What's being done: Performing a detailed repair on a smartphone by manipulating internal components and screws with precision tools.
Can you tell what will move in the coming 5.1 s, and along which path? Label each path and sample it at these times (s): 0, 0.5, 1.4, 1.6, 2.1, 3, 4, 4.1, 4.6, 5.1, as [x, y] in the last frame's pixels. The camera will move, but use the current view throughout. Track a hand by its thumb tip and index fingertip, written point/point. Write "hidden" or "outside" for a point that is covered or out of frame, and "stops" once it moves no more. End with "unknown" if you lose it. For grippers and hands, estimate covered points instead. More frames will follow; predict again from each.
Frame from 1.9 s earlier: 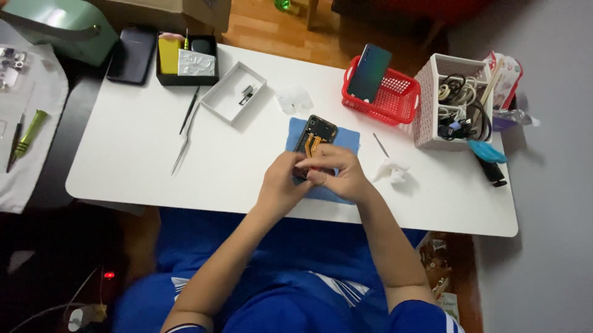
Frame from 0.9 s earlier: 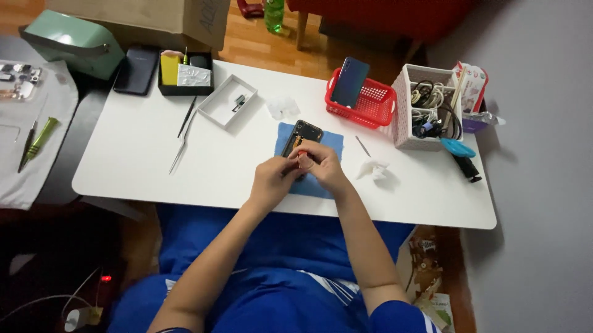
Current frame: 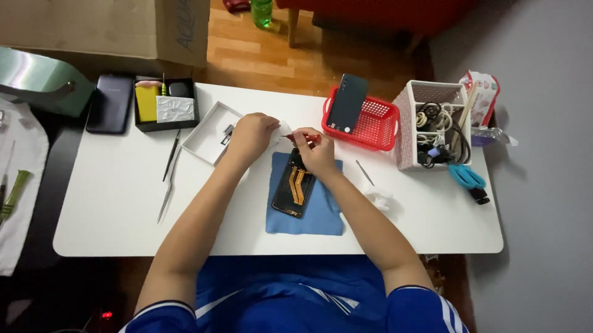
red precision screwdriver: [304, 138] [300, 140] [310, 180] [308, 186] stops
left hand: [273, 124]/[278, 124] [271, 125]/[276, 123] [267, 214]/[267, 199] [272, 227]/[272, 208] [272, 233]/[274, 213] [273, 231]/[273, 211] [273, 231]/[273, 210] [273, 231]/[273, 210] [277, 224]/[276, 204] [277, 225]/[275, 204]
right hand: [295, 131]/[294, 133] [295, 132]/[292, 138] [311, 171]/[298, 176] [308, 178]/[299, 184] [303, 183]/[295, 190] stops

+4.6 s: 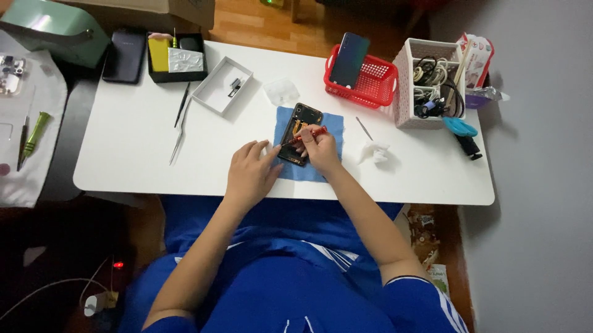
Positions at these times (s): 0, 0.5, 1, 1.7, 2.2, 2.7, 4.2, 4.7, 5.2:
red precision screwdriver: [308, 136] [309, 135] [307, 135] [307, 136] [292, 128] [280, 131] [276, 128] [274, 130] [278, 134]
left hand: [279, 165]/[279, 147] [280, 164]/[278, 145] [278, 164]/[277, 148] [281, 166]/[279, 146] [283, 149]/[281, 137] [282, 143]/[280, 139] [295, 151]/[282, 125] [282, 140]/[280, 135] [283, 141]/[285, 137]
right hand: [302, 128]/[296, 136] [306, 125]/[298, 136] [301, 128]/[296, 137] [301, 128]/[296, 136] [281, 132]/[287, 133] [277, 118]/[280, 126] [278, 125]/[276, 122] stops

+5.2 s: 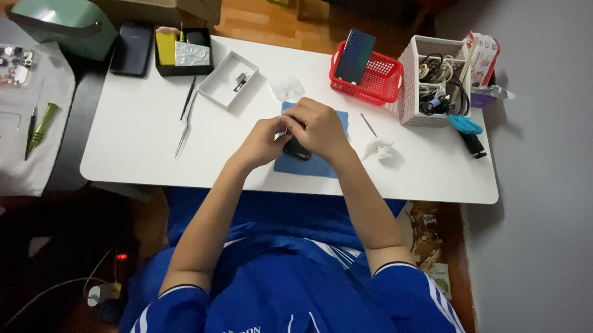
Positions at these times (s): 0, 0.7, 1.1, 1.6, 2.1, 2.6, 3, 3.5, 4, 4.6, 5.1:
red precision screwdriver: [284, 128] [287, 127] [287, 127] [295, 121] [313, 95] [308, 97] [306, 95] [310, 96] [313, 95] [312, 122] [311, 136]
left hand: [289, 136]/[291, 131] [294, 136]/[294, 132] [290, 137]/[294, 134] [293, 147]/[292, 130] [286, 155]/[282, 141] [285, 155]/[282, 140] [286, 155]/[282, 140] [285, 155]/[282, 140] [285, 154]/[282, 139] [277, 155]/[277, 149] [275, 160]/[275, 153]
right hand: [283, 117]/[282, 115] [287, 117]/[287, 116] [286, 116]/[287, 116] [287, 122]/[291, 124] [317, 89]/[315, 90] [307, 92]/[307, 91] [306, 90]/[306, 91] [312, 89]/[310, 92] [316, 88]/[313, 92] [320, 109]/[313, 120] [315, 126]/[309, 134]

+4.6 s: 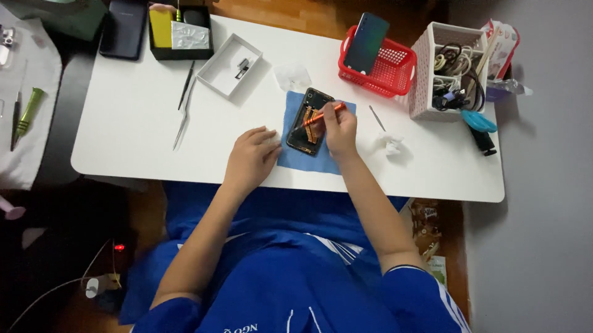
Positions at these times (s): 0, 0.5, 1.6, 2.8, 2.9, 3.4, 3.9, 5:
red precision screwdriver: [319, 116] [317, 130] [316, 129] [319, 129] [319, 130] [316, 130] [316, 131] [295, 122]
left hand: [280, 149]/[281, 143] [278, 155]/[278, 147] [282, 156]/[285, 140] [277, 151]/[278, 139] [278, 152]/[278, 141] [277, 152]/[278, 141] [277, 152]/[279, 141] [294, 139]/[290, 133]
right hand: [327, 102]/[319, 113] [321, 120]/[314, 127] [317, 120]/[313, 128] [323, 120]/[318, 127] [322, 120]/[317, 128] [318, 122]/[313, 129] [318, 123]/[313, 130] [288, 120]/[292, 121]

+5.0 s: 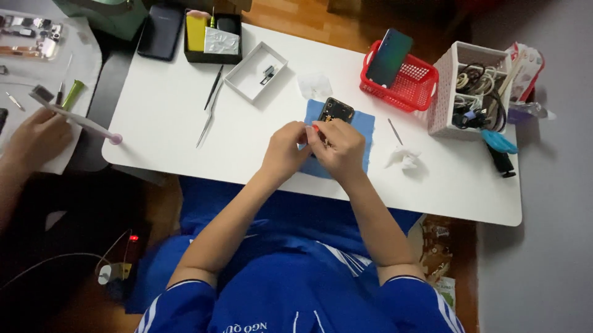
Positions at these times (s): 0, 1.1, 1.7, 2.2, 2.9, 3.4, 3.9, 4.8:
red precision screwdriver: [315, 129] [319, 127] [320, 127] [320, 128] [321, 127] [321, 133] [337, 91] [350, 96]
left hand: [312, 145]/[309, 139] [315, 147]/[312, 138] [318, 146]/[327, 134] [317, 150]/[323, 112] [317, 145]/[318, 140] [309, 148]/[313, 147] [308, 157]/[311, 142] [304, 150]/[304, 135]
right hand: [309, 125]/[312, 127] [315, 124]/[316, 125] [318, 126]/[317, 125] [315, 127]/[317, 126] [319, 125]/[318, 124] [309, 137]/[315, 134] [339, 85]/[338, 86] [355, 88]/[347, 97]

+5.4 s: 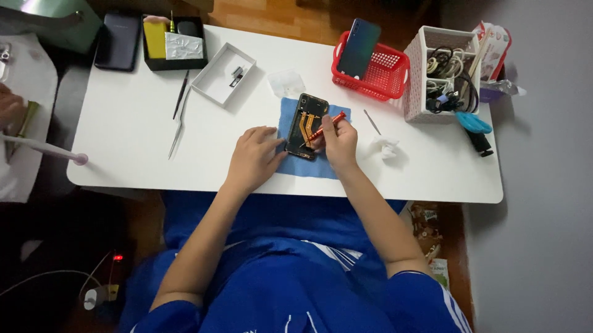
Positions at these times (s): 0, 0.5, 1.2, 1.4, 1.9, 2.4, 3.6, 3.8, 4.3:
left hand: [284, 153]/[283, 140] [284, 153]/[284, 140] [284, 154]/[284, 140] [284, 154]/[283, 140] [285, 153]/[284, 141] [289, 157]/[293, 142] [293, 161]/[295, 140] stops

